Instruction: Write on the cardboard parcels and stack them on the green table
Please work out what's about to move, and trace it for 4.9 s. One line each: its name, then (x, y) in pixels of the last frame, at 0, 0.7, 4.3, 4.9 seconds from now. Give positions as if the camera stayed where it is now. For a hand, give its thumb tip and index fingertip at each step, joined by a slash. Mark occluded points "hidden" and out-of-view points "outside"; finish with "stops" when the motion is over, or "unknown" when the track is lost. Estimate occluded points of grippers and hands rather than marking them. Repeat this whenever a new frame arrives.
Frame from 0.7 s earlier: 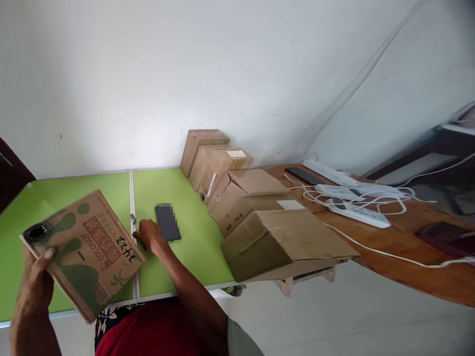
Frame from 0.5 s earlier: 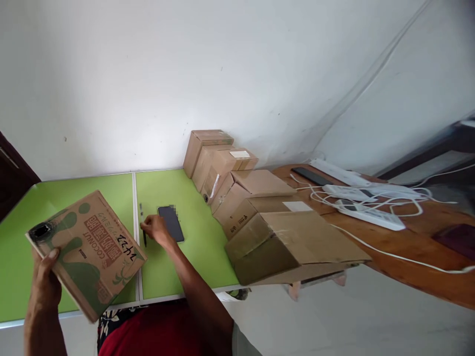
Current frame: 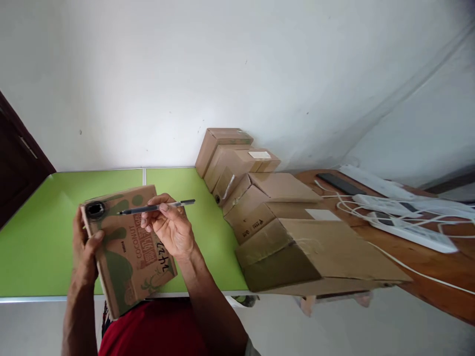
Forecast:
cardboard box with green coconut print: (130, 247) (135, 252) hidden (112, 249)
pen: (156, 207) (137, 212) hidden hidden
smartphone: (180, 223) (180, 223) (105, 255) (151, 244)
left hand: (102, 228)/(88, 205) (111, 223)/(100, 206) unknown
right hand: (158, 205)/(149, 206) (122, 213)/(116, 213) (91, 314)/(97, 253) (140, 285)/(138, 243)

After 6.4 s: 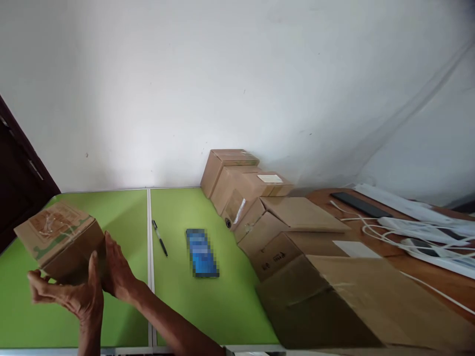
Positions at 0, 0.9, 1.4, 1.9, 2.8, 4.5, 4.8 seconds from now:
cardboard box with green coconut print: (63, 242) (84, 159) (88, 168) (94, 182) stops
large plain taped cardboard box: (356, 307) (356, 307) (356, 307) (356, 307) (298, 292) (118, 307) (93, 331)
right hand: (89, 284)/(100, 232) (105, 227)/(105, 216) (129, 242)/(127, 237) (147, 248)/(145, 239) (437, 346)/(326, 281) (149, 314)/(141, 261) outside/(125, 280)

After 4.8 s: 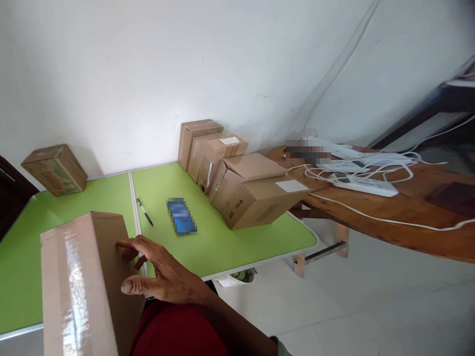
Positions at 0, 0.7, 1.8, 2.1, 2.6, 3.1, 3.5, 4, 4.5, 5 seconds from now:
pen: (145, 212) (145, 212) (145, 212) (145, 212) (145, 212) (156, 207) (147, 218) (143, 220) (157, 211) (159, 212)
large plain taped cardboard box: (89, 287) (113, 250) (127, 240) (115, 244) (109, 249) (105, 254) stops
right hand: (113, 294)/(112, 247) (133, 256)/(136, 212) unknown

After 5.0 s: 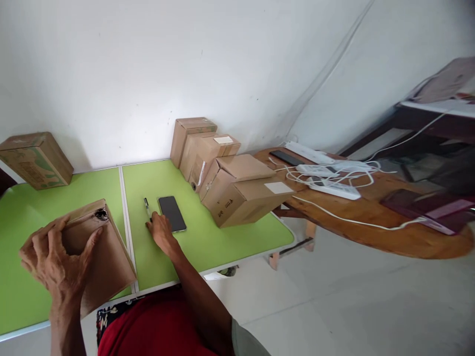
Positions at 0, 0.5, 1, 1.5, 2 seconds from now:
pen: (148, 210) (146, 219) stops
smartphone: (171, 214) (169, 208) (167, 213) (133, 230) (111, 252)
large plain taped cardboard box: (89, 257) (89, 256) (87, 258) (91, 258) (74, 259)
left hand: (98, 227)/(68, 218) (99, 226)/(67, 216) (97, 226)/(67, 217) (93, 226)/(67, 218) (84, 232)/(66, 220)
right hand: (149, 223)/(150, 222) (156, 220)/(166, 211) (162, 225)/(169, 219) (137, 250)/(126, 236) (108, 286)/(103, 256)

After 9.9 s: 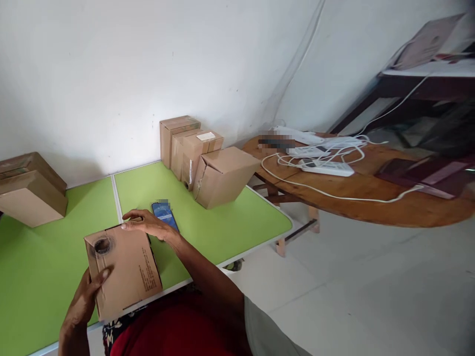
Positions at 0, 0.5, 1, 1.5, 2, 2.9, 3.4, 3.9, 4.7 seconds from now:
pen: (137, 223) (137, 223) (137, 223) (137, 223) (137, 223) (137, 223) (137, 218) (153, 209) (121, 231)
small cardboard box with white label and black text: (122, 269) (123, 251) (117, 257) (92, 267) (99, 263) (102, 273) (96, 265) (102, 253) (124, 246)
left hand: (110, 268)/(113, 260) (119, 253)/(107, 252) (100, 245)/(94, 239) (74, 253)/(58, 249) (73, 254)/(68, 255) (86, 263)/(60, 252) (76, 261)/(82, 256) (84, 257)/(87, 248) (116, 255)/(100, 232)
right hand: (117, 228)/(121, 223) (108, 235)/(131, 201) (105, 240)/(131, 204) (80, 250)/(104, 219) (130, 224)/(134, 223) (102, 241)/(108, 221) (140, 230)/(144, 226) (138, 210)/(141, 217) (108, 231)/(112, 231)

